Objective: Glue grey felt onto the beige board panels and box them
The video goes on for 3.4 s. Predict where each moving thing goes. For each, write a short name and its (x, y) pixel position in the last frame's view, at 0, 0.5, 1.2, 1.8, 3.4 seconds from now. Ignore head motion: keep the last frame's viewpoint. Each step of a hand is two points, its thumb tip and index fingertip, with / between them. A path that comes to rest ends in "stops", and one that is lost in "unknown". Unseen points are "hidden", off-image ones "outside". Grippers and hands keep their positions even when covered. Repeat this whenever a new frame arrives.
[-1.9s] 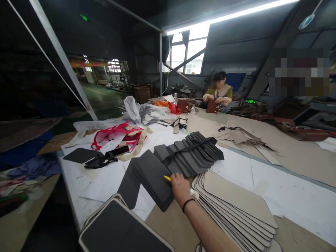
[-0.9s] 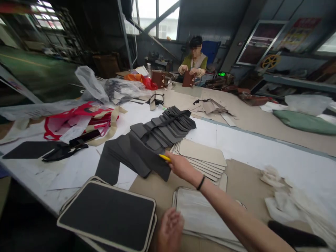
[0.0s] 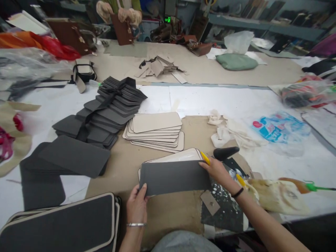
grey felt sheet: (175, 177) (174, 171) stops
yellow glue brush: (206, 159) (198, 149) (196, 149) stops
right hand: (201, 163)/(203, 165) (196, 153)/(197, 152) stops

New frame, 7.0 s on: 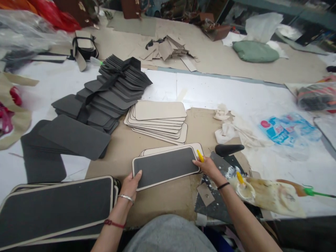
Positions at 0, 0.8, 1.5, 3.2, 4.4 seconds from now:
grey felt sheet: (166, 167) (165, 166) (167, 167) outside outside
beige board panel: (166, 167) (166, 167) (166, 168) outside outside
yellow glue brush: (200, 157) (200, 156) (201, 157) (131, 189) (104, 214)
left hand: (142, 172)/(143, 169) (141, 169)/(141, 169) (140, 170)/(142, 168) outside outside
right hand: (193, 161)/(199, 164) (193, 161)/(200, 164) (194, 161)/(200, 164) (114, 202)/(132, 198) (95, 226)/(106, 227)

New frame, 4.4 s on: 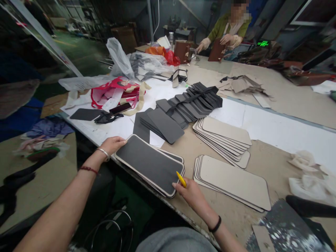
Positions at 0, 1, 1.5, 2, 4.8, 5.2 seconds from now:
yellow glue brush: (182, 180) (190, 168) (187, 166) (250, 184) hidden outside
left hand: (130, 142)/(127, 143) (153, 181)/(152, 162) (151, 179)/(151, 163) (198, 198)/(203, 182) unknown
right hand: (176, 184)/(181, 190) (182, 171)/(187, 172) (183, 170)/(186, 171) (246, 179)/(238, 183) unknown

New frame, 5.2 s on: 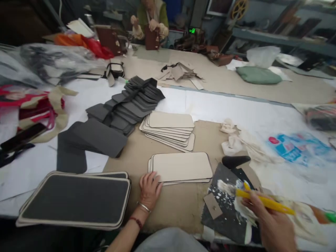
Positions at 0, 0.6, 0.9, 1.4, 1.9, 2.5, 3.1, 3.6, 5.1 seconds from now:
yellow glue brush: (260, 200) (186, 162) (219, 164) (200, 172) (169, 166) (174, 157) (222, 161) (177, 176) (227, 174)
left hand: (161, 182)/(161, 178) (159, 183)/(160, 179) (160, 183)/(160, 178) (159, 183)/(160, 179) (155, 185)/(158, 182) (155, 185)/(159, 181) (156, 185)/(158, 182) (155, 185)/(157, 184) (155, 185)/(157, 184)
right hand: (253, 196)/(249, 197) (182, 159)/(183, 160) (215, 160)/(216, 162) (199, 170)/(199, 170) (167, 164)/(168, 164) (173, 153)/(172, 154) (217, 158)/(217, 159) (176, 173)/(175, 174) (222, 170)/(222, 171)

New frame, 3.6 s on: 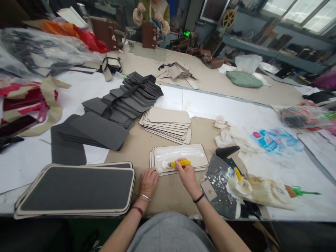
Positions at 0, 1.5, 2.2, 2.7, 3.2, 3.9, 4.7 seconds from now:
grey felt sheet: (100, 130) (100, 130) (100, 130) (100, 130) (103, 130) (167, 153) (181, 157)
yellow glue brush: (178, 164) (221, 161) (220, 147) (176, 116) (127, 130) (208, 130) (201, 145)
right hand: (178, 161)/(177, 163) (217, 157)/(216, 159) (215, 143)/(214, 147) (173, 118)/(173, 120) (124, 133)/(129, 134) (194, 133)/(192, 135) (200, 147)/(202, 148)

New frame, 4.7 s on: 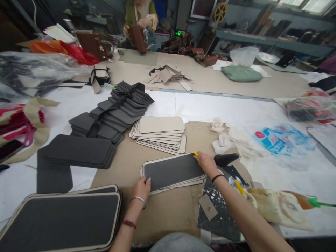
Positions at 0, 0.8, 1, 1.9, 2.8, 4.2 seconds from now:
grey felt sheet: (173, 171) (176, 169) (174, 170) (174, 170) (172, 186) (175, 183)
beige board panel: (173, 172) (173, 172) (173, 172) (174, 171) (172, 187) (175, 184)
yellow glue brush: (196, 154) (199, 155) (197, 154) (199, 151) (206, 174) (208, 179)
right hand: (194, 157)/(197, 157) (197, 158)/(198, 158) (196, 158)/(198, 158) (196, 154)/(197, 153) (200, 180)/(205, 183) (202, 187)/(204, 188)

